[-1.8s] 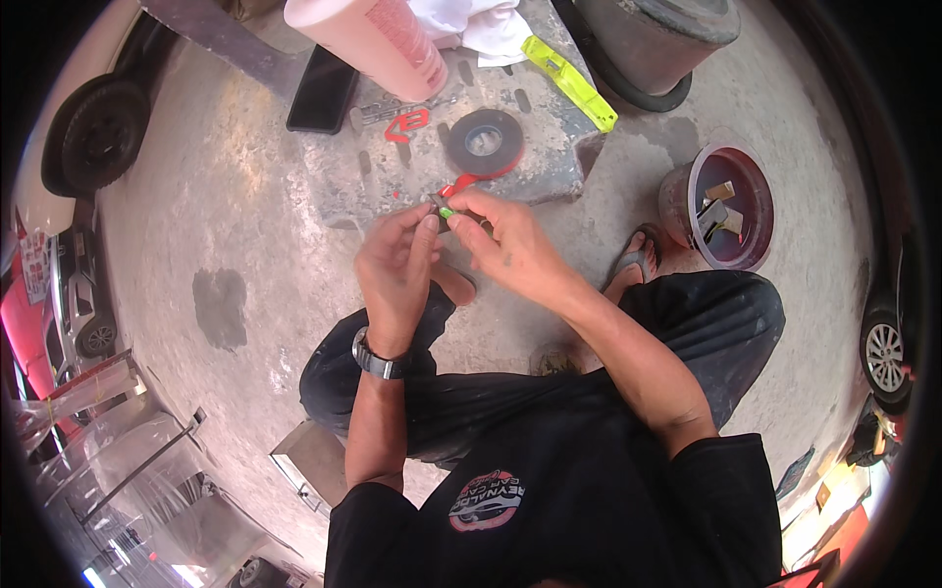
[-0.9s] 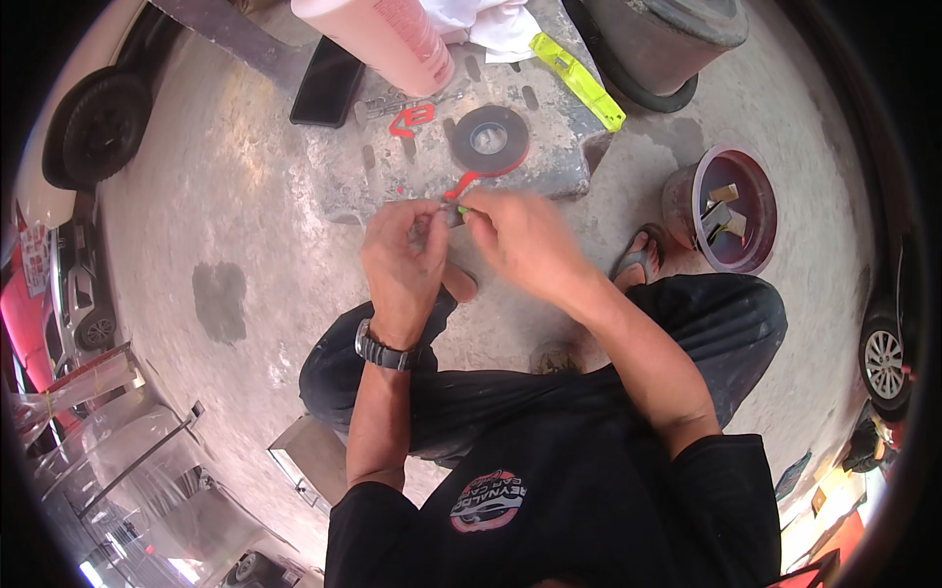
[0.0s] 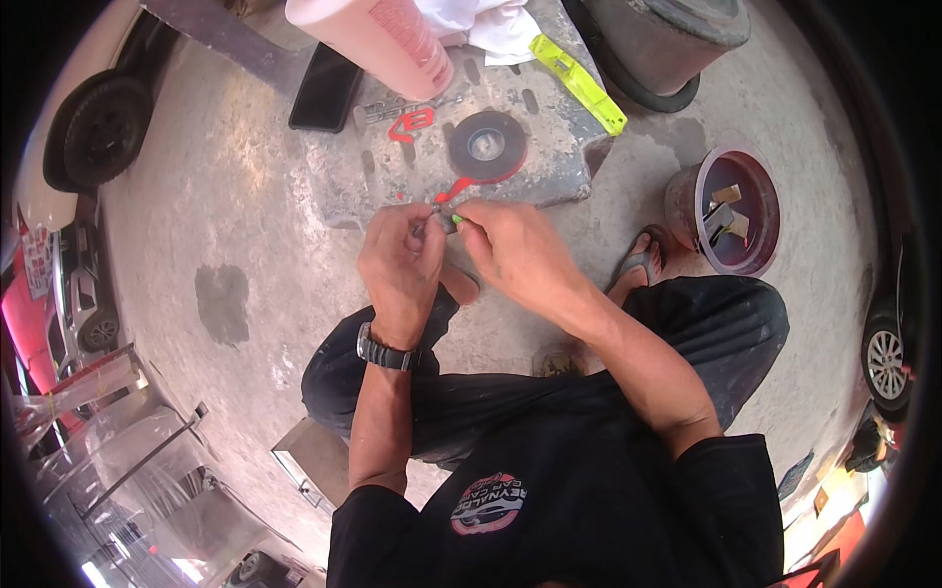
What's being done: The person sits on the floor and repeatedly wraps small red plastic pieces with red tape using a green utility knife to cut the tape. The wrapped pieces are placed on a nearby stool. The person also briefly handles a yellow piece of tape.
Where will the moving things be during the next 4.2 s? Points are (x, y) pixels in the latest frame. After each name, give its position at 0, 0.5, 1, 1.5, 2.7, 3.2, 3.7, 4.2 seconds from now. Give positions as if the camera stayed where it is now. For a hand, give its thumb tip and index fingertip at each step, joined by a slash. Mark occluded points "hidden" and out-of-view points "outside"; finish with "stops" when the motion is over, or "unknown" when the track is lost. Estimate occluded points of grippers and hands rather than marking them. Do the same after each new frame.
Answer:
green utility knife: (458, 219) (453, 220) (451, 218) (450, 219) (443, 214) (439, 216) hidden hidden
chrome emblem letter with red tape backing: (445, 222) (443, 219) (444, 216) (442, 217) (434, 209) stops
right hand: (468, 227)/(470, 226) (462, 230)/(468, 235) (459, 224)/(466, 229) (460, 225)/(469, 233) (450, 223)/(457, 219) (444, 240)/(456, 237) (445, 230)/(455, 228) (451, 223)/(458, 223)

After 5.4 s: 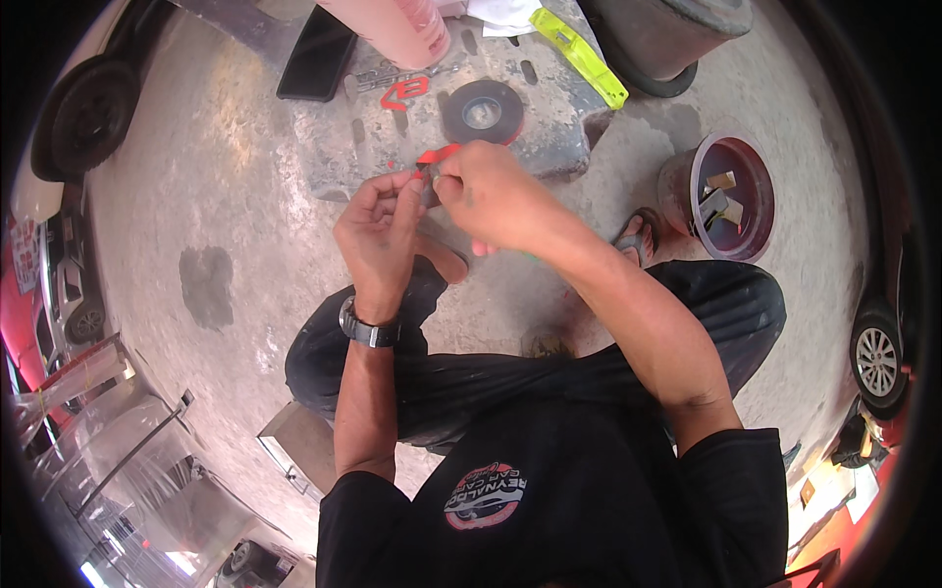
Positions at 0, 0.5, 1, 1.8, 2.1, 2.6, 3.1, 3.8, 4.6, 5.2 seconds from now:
green utility knife: (524, 251) (516, 249) (507, 246) (446, 157) (464, 143) (530, 244) (563, 222) (537, 261) hidden hidden
chrome emblem letter with red tape backing: (422, 181) (423, 180) (421, 180) (404, 185) (376, 191) (427, 199) (460, 180) (481, 216) (505, 199) (515, 207)
left hand: (416, 184)/(410, 175) (416, 183)/(410, 175) (415, 189)/(410, 179) (399, 192)/(398, 186) (370, 197)/(370, 186) (408, 209)/(407, 202) (411, 214)/(419, 178) (456, 226)/(469, 202) (482, 209)/(493, 188) (482, 220)/(495, 188)
right hand: (447, 185)/(463, 211) (447, 190)/(466, 214) (431, 189)/(439, 213) (445, 168)/(450, 147) (447, 159)/(457, 129) (459, 180)/(449, 212) (492, 191)/(494, 210) (491, 204)/(488, 231) (560, 241)/(548, 215) (548, 247)/(527, 214)

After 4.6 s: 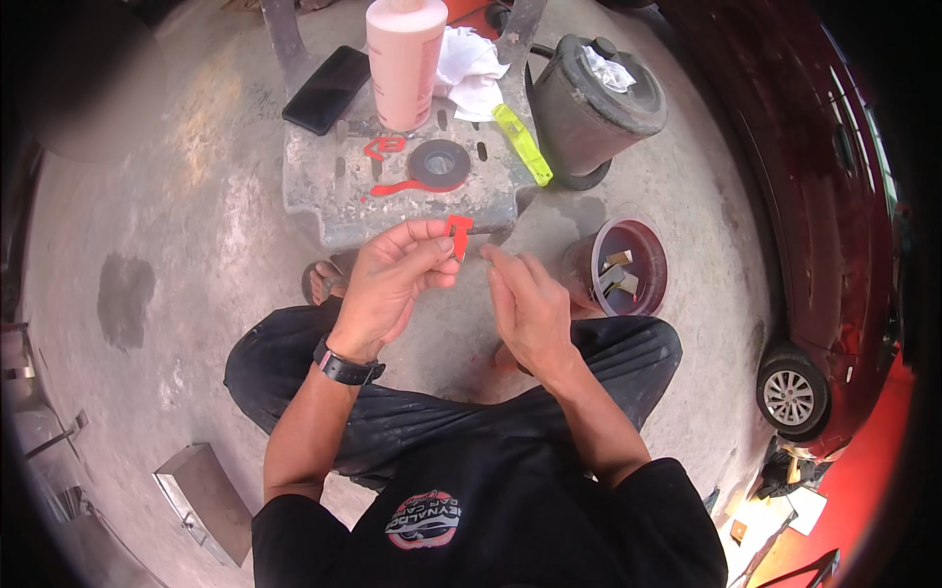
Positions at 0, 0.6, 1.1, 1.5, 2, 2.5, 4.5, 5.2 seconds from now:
right hand: (495, 275)/(489, 251) (485, 278)/(478, 245) (482, 276)/(477, 244) (481, 279)/(479, 239) (473, 274)/(473, 238) (470, 271)/(472, 231) (471, 277)/(472, 244) (468, 272)/(466, 236)

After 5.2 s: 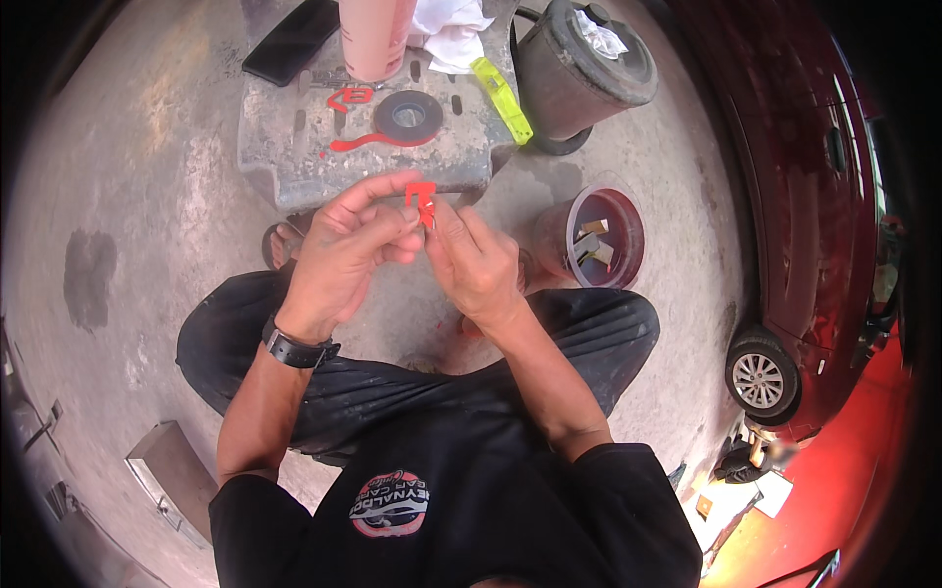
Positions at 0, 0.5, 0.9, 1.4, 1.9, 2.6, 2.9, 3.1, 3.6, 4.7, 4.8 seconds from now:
chrome emblem letter with red tape backing: (422, 203) (423, 203) (417, 208) (416, 208) (417, 207) (415, 208) (417, 212) (423, 221) (432, 230) (425, 255) (426, 255)
left hand: (402, 212)/(410, 179) (405, 213)/(416, 181) (401, 211)/(411, 188) (398, 210)/(409, 188) (402, 209)/(410, 188) (402, 210)/(411, 192) (409, 215)/(411, 191) (418, 222)/(418, 197) (423, 231)/(428, 204) (407, 237)/(438, 237) (403, 234)/(436, 238)
right hand: (434, 233)/(432, 194) (435, 232)/(436, 192) (433, 235)/(430, 199) (432, 234)/(430, 193) (427, 235)/(434, 188) (428, 238)/(432, 196) (445, 235)/(447, 227) (453, 217)/(448, 215) (440, 228)/(439, 240) (466, 247)/(456, 245) (467, 247)/(459, 250)

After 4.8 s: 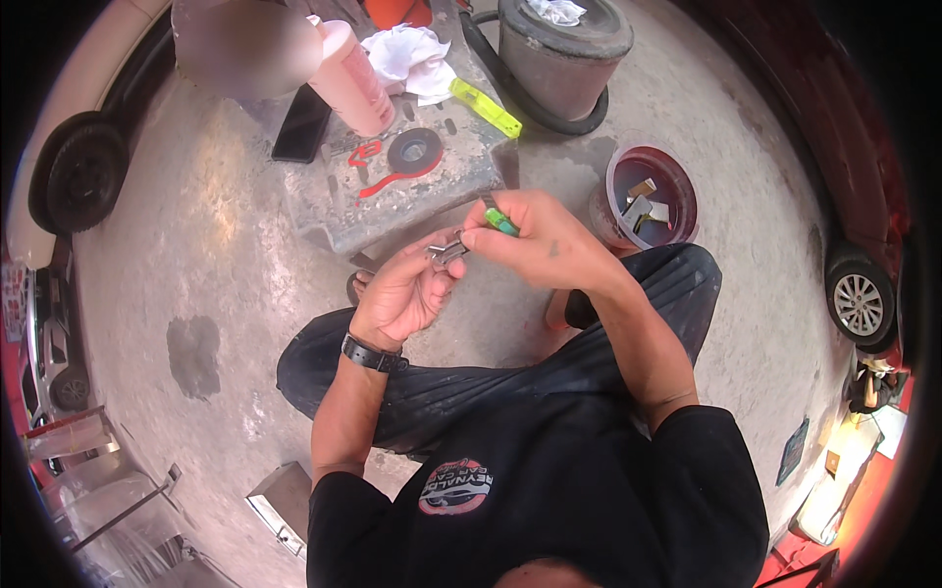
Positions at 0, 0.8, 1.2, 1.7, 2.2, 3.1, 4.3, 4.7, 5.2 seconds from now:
green utility knife: (502, 223) (505, 245) (508, 283) (507, 244) (499, 252) (520, 238) hidden hidden (459, 144)
chrome emblem letter with red tape backing: (447, 251) (450, 217) (457, 236) (447, 223) (443, 224) (355, 200) (297, 198) (309, 196) (297, 199)
left hand: (427, 241)/(457, 236) (444, 236)/(438, 217) (439, 246)/(433, 213) (451, 248)/(439, 217) (443, 239)/(435, 216) (354, 202)/(364, 191) (294, 211)/(297, 198) (306, 207)/(307, 195) (295, 208)/(296, 195)
right hand: (471, 234)/(471, 239) (470, 212)/(469, 222) (470, 212)/(464, 243) (469, 214)/(465, 226) (465, 217)/(461, 231) (504, 181)/(498, 194) (457, 127)/(463, 116) (441, 130)/(444, 122) (379, 192)/(377, 188)

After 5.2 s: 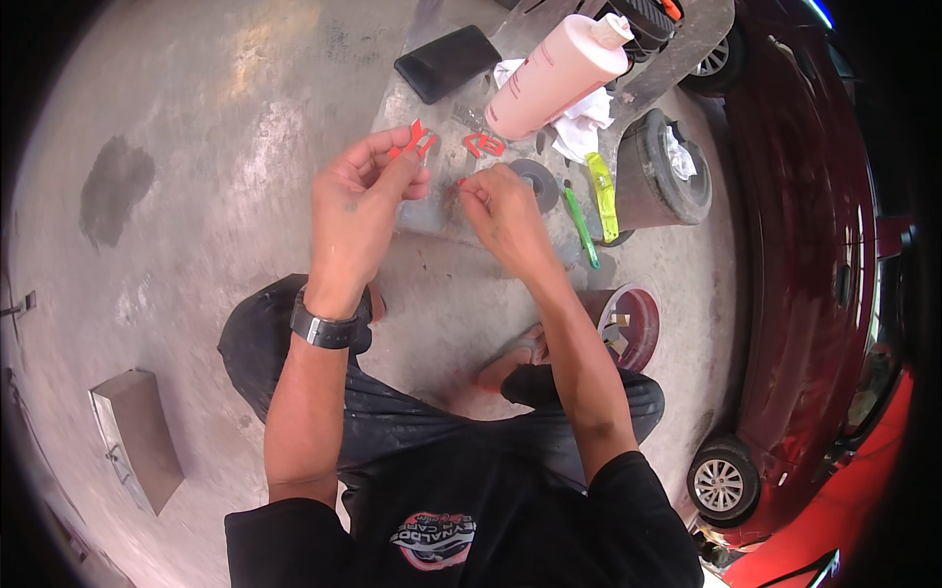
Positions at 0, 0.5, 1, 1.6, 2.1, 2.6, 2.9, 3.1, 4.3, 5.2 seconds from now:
chrome emblem letter with red tape backing: (417, 141) (430, 151) (443, 161) (499, 203) (504, 207) (511, 213) stops
right hand: (470, 197)/(470, 191) (461, 193)/(460, 187) (550, 207)/(534, 213) (525, 212)/(525, 216) (527, 211)/(527, 214) (533, 207)/(527, 215) (530, 208)/(524, 215) (526, 212)/(521, 220) (527, 212)/(521, 222) (518, 218)/(519, 226)

